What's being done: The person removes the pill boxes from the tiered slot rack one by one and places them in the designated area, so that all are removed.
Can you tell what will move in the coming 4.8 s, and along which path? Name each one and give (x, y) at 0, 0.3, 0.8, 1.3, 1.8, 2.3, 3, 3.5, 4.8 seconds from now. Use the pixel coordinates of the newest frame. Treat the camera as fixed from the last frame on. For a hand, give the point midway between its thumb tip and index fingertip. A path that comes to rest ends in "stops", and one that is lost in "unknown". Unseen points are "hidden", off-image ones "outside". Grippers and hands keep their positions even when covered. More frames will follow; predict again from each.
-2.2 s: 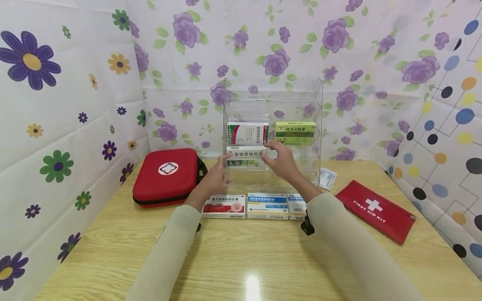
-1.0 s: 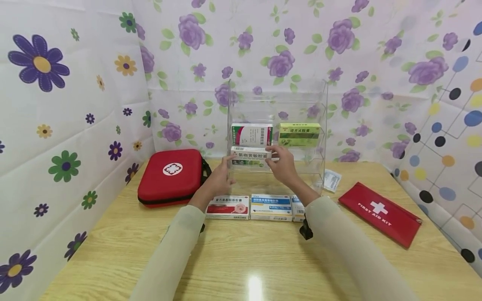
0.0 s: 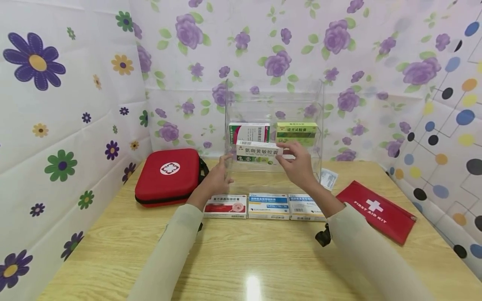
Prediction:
white pill box with green picture strip: (258, 153) (256, 166) (256, 187) (250, 205) (243, 220) (239, 229) (237, 229) (234, 230) (224, 231)
right hand: (273, 151) (272, 161) (270, 180) (264, 198) (259, 210) (254, 218) (250, 223) (250, 229) (242, 233)

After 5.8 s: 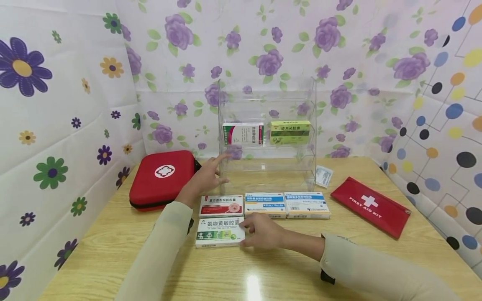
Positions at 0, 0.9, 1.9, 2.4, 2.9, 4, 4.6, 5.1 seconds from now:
right hand: (236, 233) (240, 227) (259, 183) (262, 153) (255, 137) (251, 132) (253, 131) (256, 123)

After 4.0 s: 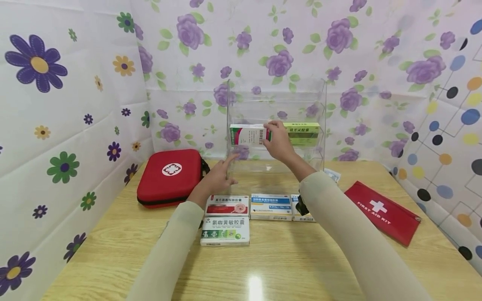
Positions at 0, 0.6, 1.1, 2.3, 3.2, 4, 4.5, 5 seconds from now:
white pill box with magenta and green curves: (251, 135) (251, 135) (252, 126) (266, 137) (269, 172) (276, 202) (278, 223) (279, 229)
right hand: (259, 133) (261, 131) (264, 124) (280, 134) (284, 165) (291, 194) (291, 211) (292, 217)

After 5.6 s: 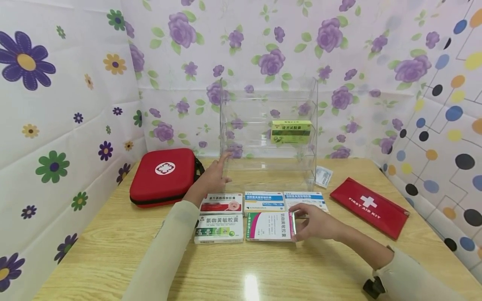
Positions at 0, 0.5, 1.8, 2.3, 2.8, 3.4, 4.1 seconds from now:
right hand: (286, 222) (284, 226) (281, 229) (281, 228) (281, 227) (288, 211) (296, 184)

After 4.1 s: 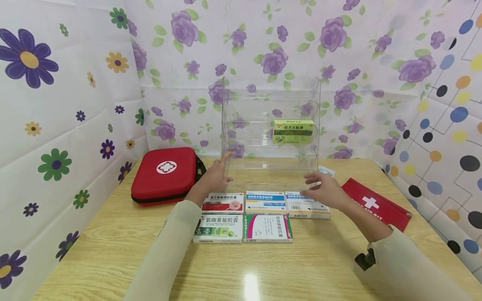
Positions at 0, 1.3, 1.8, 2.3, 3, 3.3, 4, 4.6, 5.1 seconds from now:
right hand: (298, 184) (302, 134) (301, 127) (298, 126) (299, 128) (299, 129) (296, 127) (298, 120) (302, 128)

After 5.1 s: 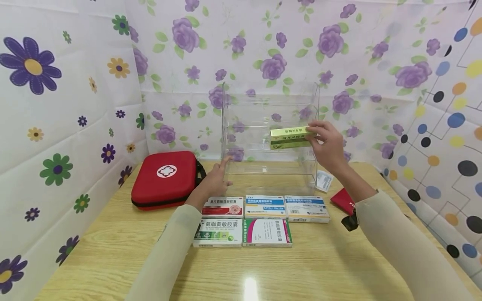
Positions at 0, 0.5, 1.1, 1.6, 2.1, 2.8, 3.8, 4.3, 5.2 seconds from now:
yellow-green pill box: (292, 138) (294, 154) (301, 175) (309, 198) (314, 215) (317, 230) (316, 231) (315, 236) (313, 235)
right hand: (301, 133) (304, 150) (313, 171) (319, 192) (325, 207) (327, 217) (323, 230) (324, 233) (326, 224)

